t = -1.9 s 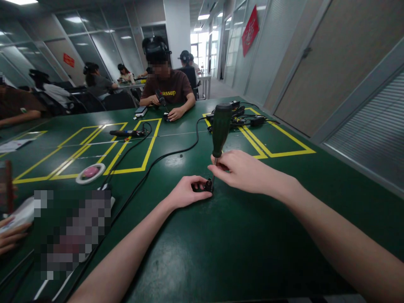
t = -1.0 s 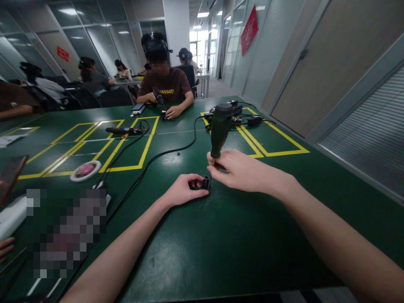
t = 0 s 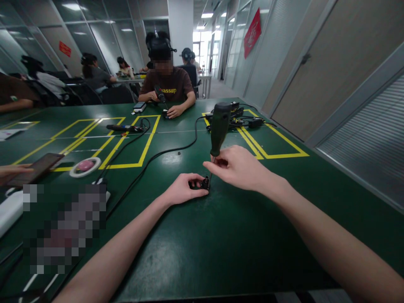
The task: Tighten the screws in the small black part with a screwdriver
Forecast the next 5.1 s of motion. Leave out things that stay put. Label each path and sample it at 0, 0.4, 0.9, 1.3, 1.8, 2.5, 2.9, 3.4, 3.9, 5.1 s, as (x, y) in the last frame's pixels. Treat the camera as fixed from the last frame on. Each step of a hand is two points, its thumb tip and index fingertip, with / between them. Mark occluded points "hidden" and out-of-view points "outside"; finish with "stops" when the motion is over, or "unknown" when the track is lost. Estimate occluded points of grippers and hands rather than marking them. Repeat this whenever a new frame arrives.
right hand: (204, 164)/(222, 173) (203, 161)/(225, 174) (205, 164)/(221, 173) (207, 164)/(221, 172) (208, 166)/(218, 174) (210, 167)/(217, 171) (210, 170)/(213, 174) (214, 170)/(213, 174) (206, 166)/(208, 171) (208, 169)/(201, 152)

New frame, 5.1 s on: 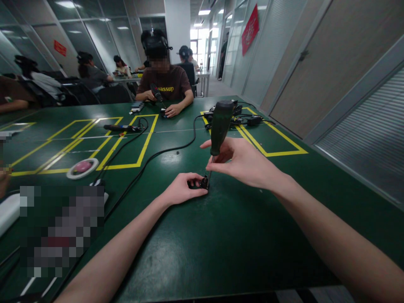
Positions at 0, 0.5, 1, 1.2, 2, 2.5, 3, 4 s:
dark green-handled screwdriver: (218, 136) (218, 137) (217, 135) (217, 135) (218, 135) (226, 137) (227, 138) (222, 136)
right hand: (206, 169)/(199, 151) (208, 168)/(198, 150) (209, 168)/(197, 147) (209, 168)/(196, 145) (210, 168)/(205, 154) (206, 146)/(215, 155) (204, 152)/(222, 152) (210, 153)/(214, 152)

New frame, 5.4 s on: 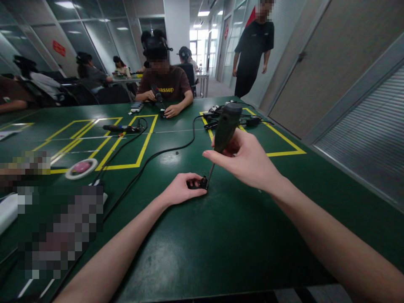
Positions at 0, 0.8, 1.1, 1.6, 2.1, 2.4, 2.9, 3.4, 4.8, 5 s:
right hand: (203, 154)/(213, 150) (206, 155)/(209, 155) (201, 155)/(208, 157) (210, 157)/(209, 157) (200, 151)/(213, 160) (200, 153)/(218, 160) (204, 152)/(217, 155) (210, 156)/(214, 160) (206, 152)/(212, 158) (208, 153)/(207, 156)

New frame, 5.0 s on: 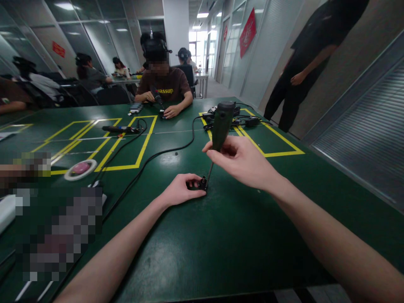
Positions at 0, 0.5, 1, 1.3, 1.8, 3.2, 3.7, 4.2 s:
right hand: (207, 154)/(207, 157) (210, 153)/(214, 152) (207, 158)/(210, 160) (203, 156)/(207, 156) (201, 158)/(215, 157) (210, 157)/(208, 156) (202, 158)/(206, 156) (204, 156)/(215, 154)

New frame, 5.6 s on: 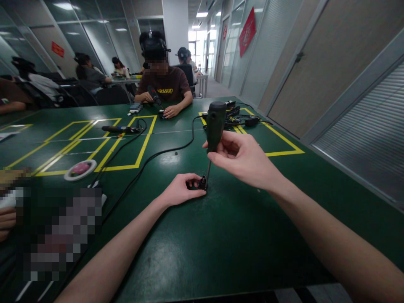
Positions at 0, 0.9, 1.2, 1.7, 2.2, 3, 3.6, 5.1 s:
small black part: (198, 183) (197, 183) (198, 183) (198, 184) (198, 184) (198, 184) (200, 185) (204, 188)
left hand: (206, 194)/(204, 187) (206, 194)/(204, 187) (206, 193)/(204, 187) (206, 194)/(204, 187) (206, 194)/(203, 187) (206, 193)/(205, 185) (207, 195)/(206, 186) (206, 202)/(201, 189)
right hand: (208, 157)/(209, 155) (202, 156)/(205, 154) (203, 156)/(207, 153) (205, 156)/(207, 150) (208, 156)/(206, 149) (212, 157)/(205, 147) (212, 157)/(207, 146) (204, 157)/(201, 143)

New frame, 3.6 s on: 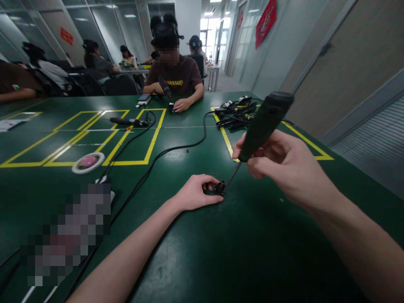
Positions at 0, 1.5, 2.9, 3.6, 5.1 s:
dark green-handled screwdriver: (256, 136) (258, 130) (263, 130) (260, 126) (257, 123)
right hand: (245, 162)/(241, 149) (233, 162)/(232, 145) (233, 156)/(240, 149) (233, 160)/(236, 146) (239, 155)/(240, 136)

